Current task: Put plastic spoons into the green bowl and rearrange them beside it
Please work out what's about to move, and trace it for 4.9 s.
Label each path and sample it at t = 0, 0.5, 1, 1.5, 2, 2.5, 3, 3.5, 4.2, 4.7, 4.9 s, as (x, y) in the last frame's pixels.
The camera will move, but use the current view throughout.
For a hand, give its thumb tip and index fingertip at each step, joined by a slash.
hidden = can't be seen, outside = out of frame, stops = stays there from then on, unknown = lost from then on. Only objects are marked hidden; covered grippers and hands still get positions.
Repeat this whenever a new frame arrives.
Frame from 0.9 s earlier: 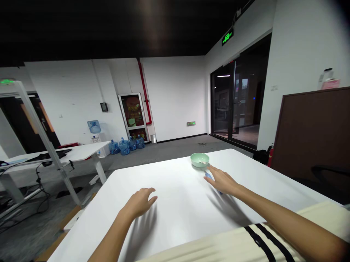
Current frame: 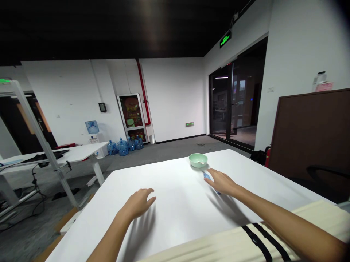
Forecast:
beige plastic spoon: (201, 162) (201, 162) (201, 162) (201, 162) (197, 162) (195, 157) (199, 174) (202, 179) (203, 180) (202, 184) (202, 184)
right hand: (206, 178)/(205, 173) (206, 179)/(205, 174) (202, 167)/(204, 165) (199, 159)/(201, 160) (198, 162)/(201, 161) (197, 159)/(201, 162) (204, 179)/(208, 182) (207, 184)/(209, 186) (207, 188)/(210, 188) (208, 181)/(211, 182) (210, 182)/(213, 183)

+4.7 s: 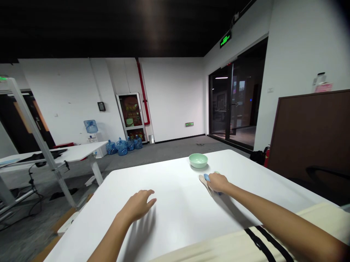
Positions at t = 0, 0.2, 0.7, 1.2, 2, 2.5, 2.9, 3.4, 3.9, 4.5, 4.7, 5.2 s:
blue plastic spoon: (207, 178) (209, 180) (207, 175) (190, 182) (190, 188) stops
right hand: (208, 182)/(212, 183) (211, 183)/(214, 184) (210, 180)/(213, 182) (192, 183)/(197, 188) (190, 189)/(194, 191) (188, 181)/(194, 185) (199, 175)/(203, 172) (207, 178)/(208, 170) (208, 178)/(210, 173) (207, 170)/(210, 172) (203, 177)/(211, 182) (207, 188)/(210, 186)

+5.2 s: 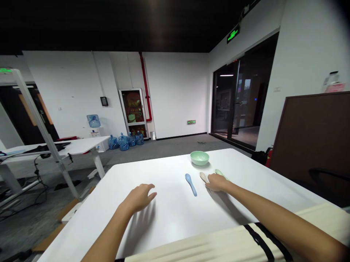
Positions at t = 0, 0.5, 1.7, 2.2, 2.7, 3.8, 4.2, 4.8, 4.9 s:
beige plastic spoon: (206, 180) (201, 172) (199, 158) stops
right hand: (207, 185)/(210, 183) (205, 175)/(210, 179) (199, 158)/(202, 160) (199, 158)/(204, 161) (201, 168)/(205, 165) (204, 175)/(208, 172) (204, 167)/(208, 168) (201, 154)/(206, 158) (200, 156)/(206, 159)

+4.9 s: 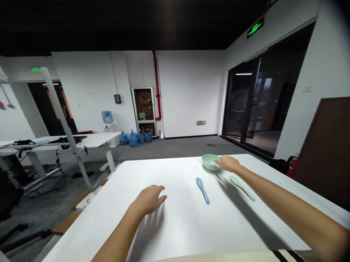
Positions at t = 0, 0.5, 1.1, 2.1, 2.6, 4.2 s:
beige plastic spoon: (213, 163) (215, 164) (215, 164) (244, 177) (246, 180) (249, 186)
right hand: (215, 161)/(222, 164) (214, 164)/(220, 167) (217, 162)/(221, 166) (250, 176)/(255, 184) (251, 181)/(255, 186) (259, 198)/(265, 203)

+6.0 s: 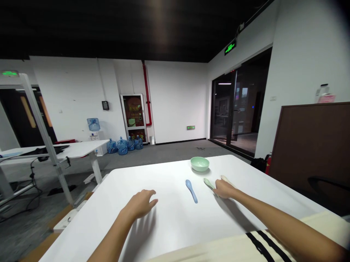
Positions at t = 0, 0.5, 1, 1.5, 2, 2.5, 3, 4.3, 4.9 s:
right hand: (214, 190)/(218, 191) (214, 192)/(218, 192) (214, 192)/(218, 193) (208, 181)/(217, 187) (206, 179)/(207, 168) (207, 180)/(207, 171) (207, 181)/(207, 173) (226, 179)/(233, 181) (234, 186)/(234, 185)

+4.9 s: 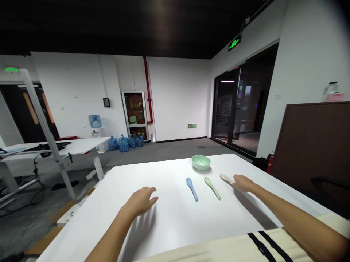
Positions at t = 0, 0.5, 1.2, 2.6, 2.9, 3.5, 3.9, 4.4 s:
beige plastic spoon: (227, 180) (207, 160) (201, 164) stops
right hand: (235, 185)/(235, 184) (211, 163)/(213, 164) (201, 164)/(204, 164) (214, 179)/(215, 170) (214, 179)/(215, 171) (210, 169)/(212, 168) (202, 161)/(206, 163) (201, 164)/(203, 165)

